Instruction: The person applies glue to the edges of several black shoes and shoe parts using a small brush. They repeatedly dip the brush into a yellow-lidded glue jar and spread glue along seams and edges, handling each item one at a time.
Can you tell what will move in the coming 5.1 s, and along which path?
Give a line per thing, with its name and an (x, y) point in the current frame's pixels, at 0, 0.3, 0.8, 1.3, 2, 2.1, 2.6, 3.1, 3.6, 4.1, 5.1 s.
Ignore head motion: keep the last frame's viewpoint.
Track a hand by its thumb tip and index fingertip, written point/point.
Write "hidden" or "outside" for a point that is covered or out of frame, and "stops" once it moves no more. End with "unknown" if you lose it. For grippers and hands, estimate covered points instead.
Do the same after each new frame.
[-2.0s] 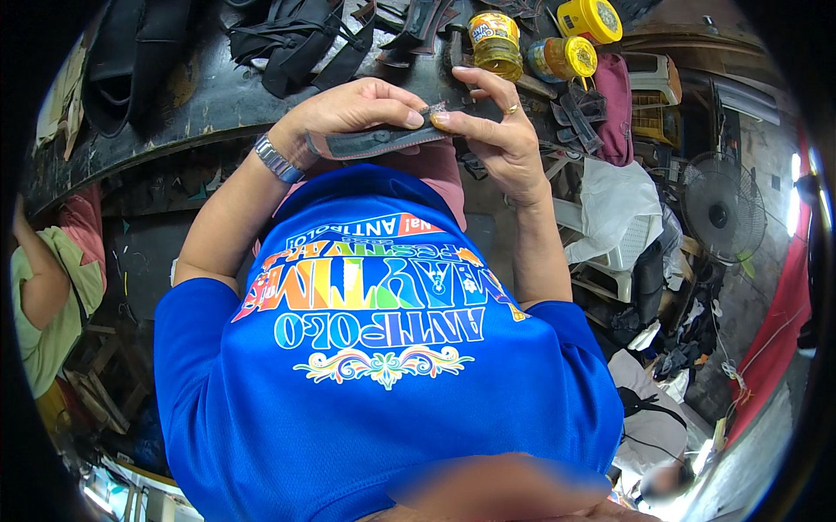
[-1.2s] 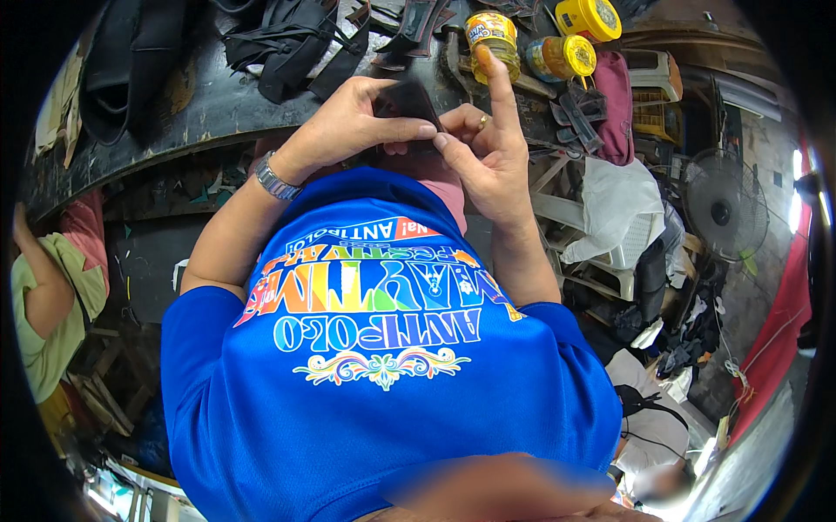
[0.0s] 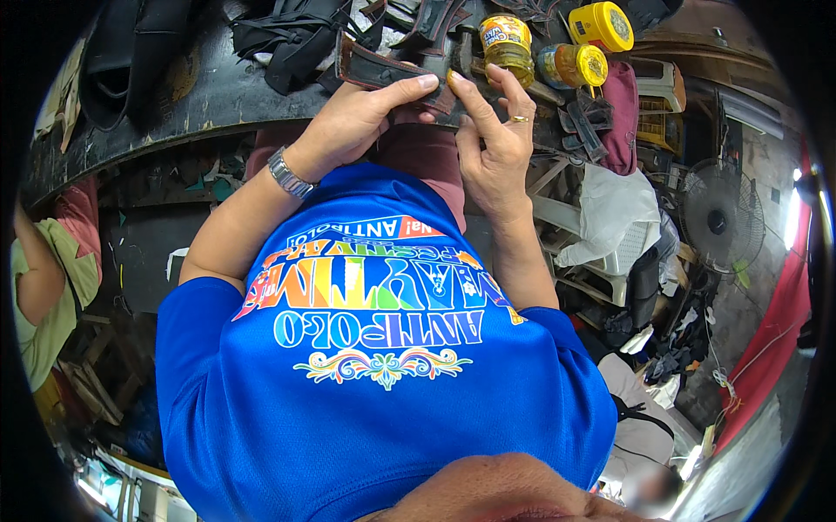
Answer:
black leather strap with brown edges: (392, 74) (391, 65) (393, 62) (448, 114) outside outside outside outside hidden hidden hidden
black leather strap with brown edges: (432, 21) (432, 21) (432, 21) (432, 21) (432, 21) (432, 21) (432, 21) (432, 21) (438, 13) (452, 118) (391, 142)
left hand: (426, 81)/(437, 70) (416, 69)/(428, 60) (421, 70)/(427, 54) (452, 153)/(446, 147) (401, 62)/(398, 52) (403, 64)/(397, 54) (401, 58)/(393, 43) (432, 1)/outside outside (430, 119)/(433, 114) (430, 131)/(434, 132)
right hand: (469, 122)/(450, 81) (461, 128)/(434, 105) (458, 127)/(422, 106) (451, 123)/(464, 43) outside outside outside (492, 125)/(513, 74) (500, 122)/(508, 86) (479, 142)/(535, 105) (463, 125)/(437, 99)

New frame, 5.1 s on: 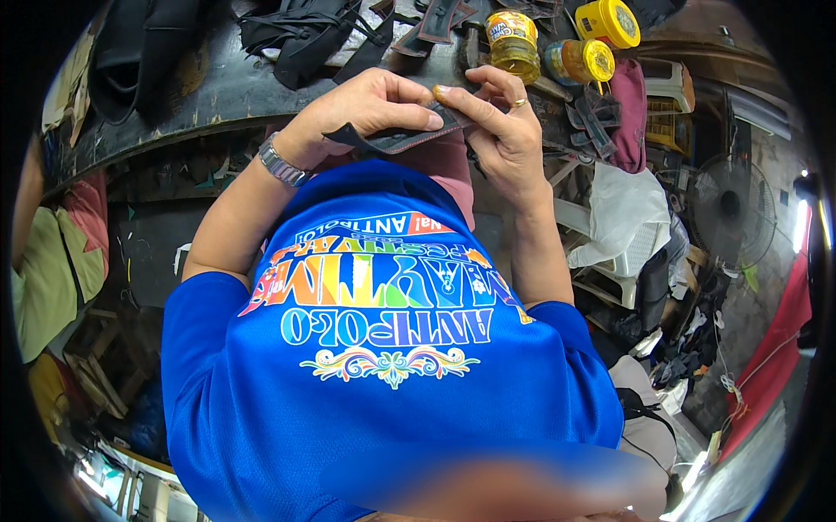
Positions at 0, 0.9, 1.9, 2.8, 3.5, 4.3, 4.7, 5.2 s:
black leather strap with brown edges: (398, 136) (418, 87) (403, 76) (399, 69) (432, 100) outside outside outside
left hand: (437, 124)/(442, 126) (427, 59)/(431, 55) (429, 77)/(421, 78) (430, 74)/(424, 72) (440, 128)/(435, 112) (390, 66)/(389, 54) (395, 70)/(394, 60) (399, 58)/(403, 46)
right hand: (471, 120)/(444, 93) (416, 151)/(480, 59) (497, 106)/(520, 68) (467, 128)/(451, 96) (448, 116)/(462, 45) outside outside (545, 79)/(537, 57)

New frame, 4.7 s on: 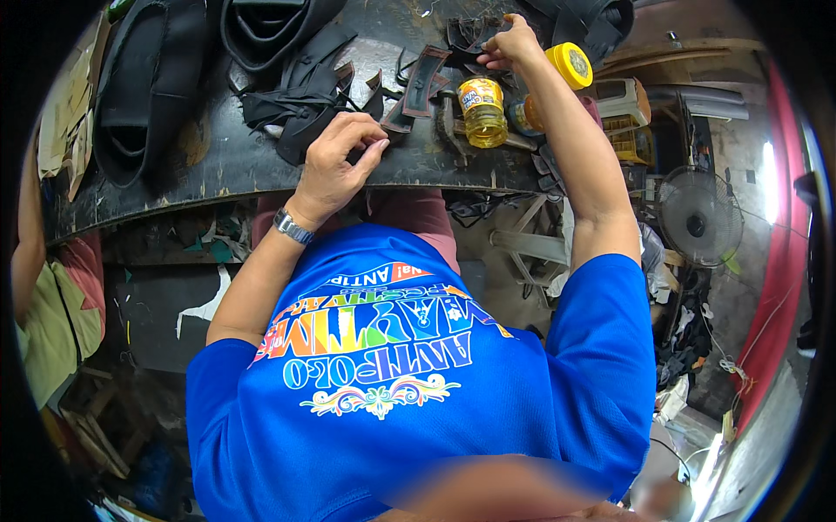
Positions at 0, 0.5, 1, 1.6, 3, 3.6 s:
black leather strap with brown edges: (481, 37) (491, 54) (491, 54) hidden hidden hidden
black leather strap with brown edges: (423, 81) (423, 81) (419, 79) (437, 141) (421, 134) (394, 139)
left hand: (381, 143)/(379, 134) (386, 134)/(389, 123) (421, 71)/(402, 58) (460, 127)/(468, 129) (424, 111)/(435, 98) (414, 144)/(410, 142)
right hand: (486, 47)/(506, 16) (510, 138)/(501, 118) (464, 173)/(479, 130) (512, 165)/(516, 141) (480, 187)/(554, 131) (471, 167)/(474, 149)

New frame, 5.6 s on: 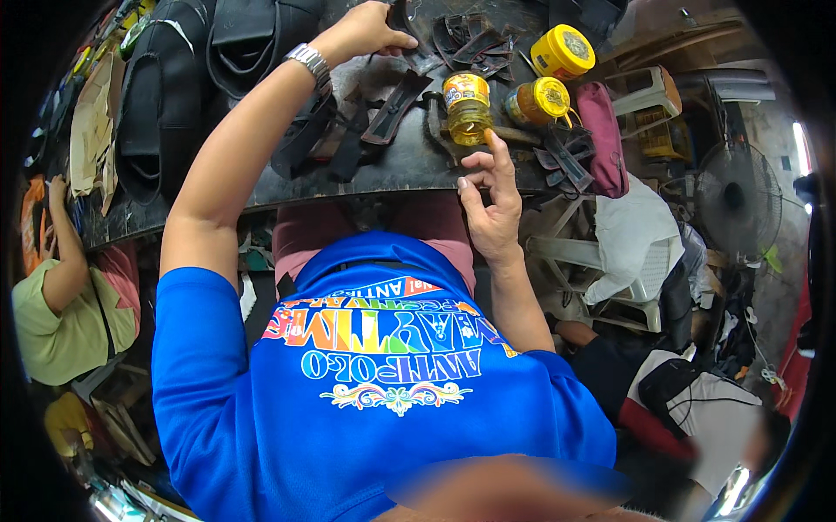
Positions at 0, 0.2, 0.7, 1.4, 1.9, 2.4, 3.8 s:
black leather strap with brown edges: (410, 39) (424, 54) (418, 48) hidden hidden hidden hidden
black leather strap with brown edges: (396, 107) (396, 107) (396, 107) (422, 117) (413, 179) (402, 197) (378, 148)
left hand: (408, 48)/(395, 44) (422, 48)/(413, 40) (402, 74)/(383, 65) (426, 94)/(441, 89) (441, 160)/(453, 154) (433, 181)/(448, 187) (406, 149)/(398, 155)
right hand: (461, 185)/(487, 134) (465, 190)/(490, 140) (472, 173)/(478, 136) (517, 185)/(500, 168) (488, 170)/(454, 142) (474, 178)/(445, 157) (471, 162)/(477, 129)

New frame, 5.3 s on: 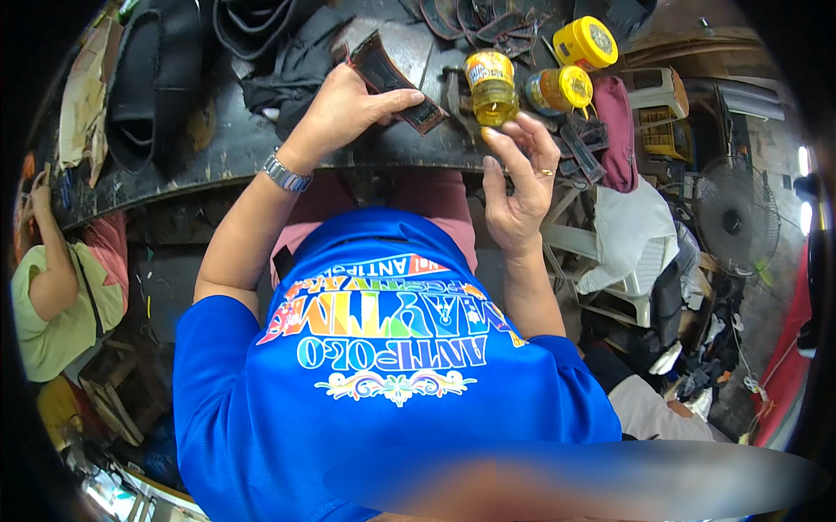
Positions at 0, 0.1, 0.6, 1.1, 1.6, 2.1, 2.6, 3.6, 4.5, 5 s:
black leather strap with brown edges: (395, 84) (394, 51) outside (456, 19) (440, 19) (440, 19) hidden hidden hidden hidden
black leather shoe upper: (259, 23) (259, 23) (259, 23) (259, 23) (259, 23) outside hidden (362, 158) (360, 155) (342, 160)
left hand: (419, 95)/(408, 93) (416, 69)/(398, 63) (414, 8)/outside (441, 17)/outside (303, 23)/(296, 11) outside (256, 99)/(255, 77) (318, 101)/(340, 81) (379, 79)/(411, 71) (365, 137)/(399, 128)
right hand: (487, 160)/(486, 133) (484, 156)/(497, 121) (484, 172)/(516, 132) (486, 180)/(525, 139) (407, 167)/(422, 110) (432, 145)/(463, 88) (349, 122)/(302, 28) (496, 148)/(500, 117) (463, 136)/(437, 117) (444, 142)/(422, 117)

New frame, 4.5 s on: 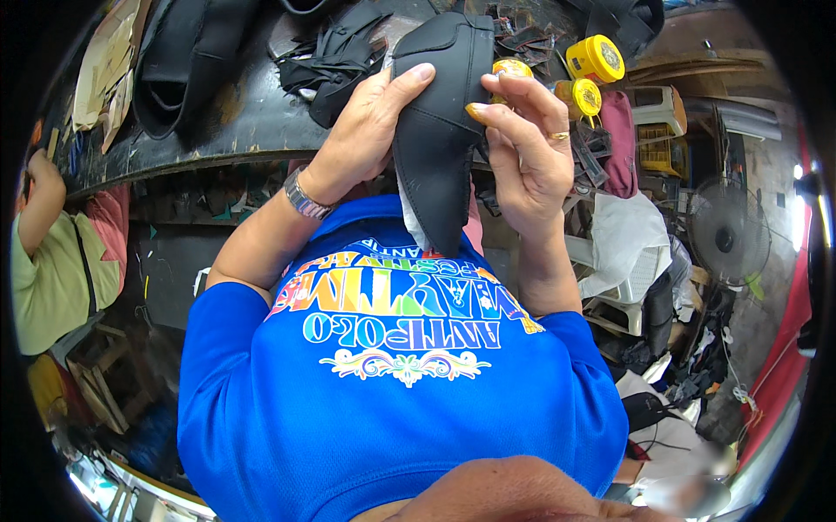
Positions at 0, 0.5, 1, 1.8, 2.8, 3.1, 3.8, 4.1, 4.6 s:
black leather shoe upper: (438, 117) (423, 119) (408, 117) (408, 121) (407, 127) (406, 126) (403, 129) (405, 130) (406, 84)
left hand: (425, 70)/(448, 68) (406, 119)/(433, 117) (392, 94)/(417, 88) (393, 100)/(419, 92) (391, 94)/(418, 97) (393, 95)/(415, 97) (387, 93)/(411, 96) (389, 94)/(412, 96) (391, 125)/(415, 85)
right hand: (493, 128)/(476, 107) (475, 132)/(463, 106) (451, 128)/(448, 83) (435, 137)/(436, 95) (437, 156)/(444, 123) (439, 153)/(444, 110) (425, 151)/(435, 118) (448, 142)/(472, 91) (476, 47)/outside

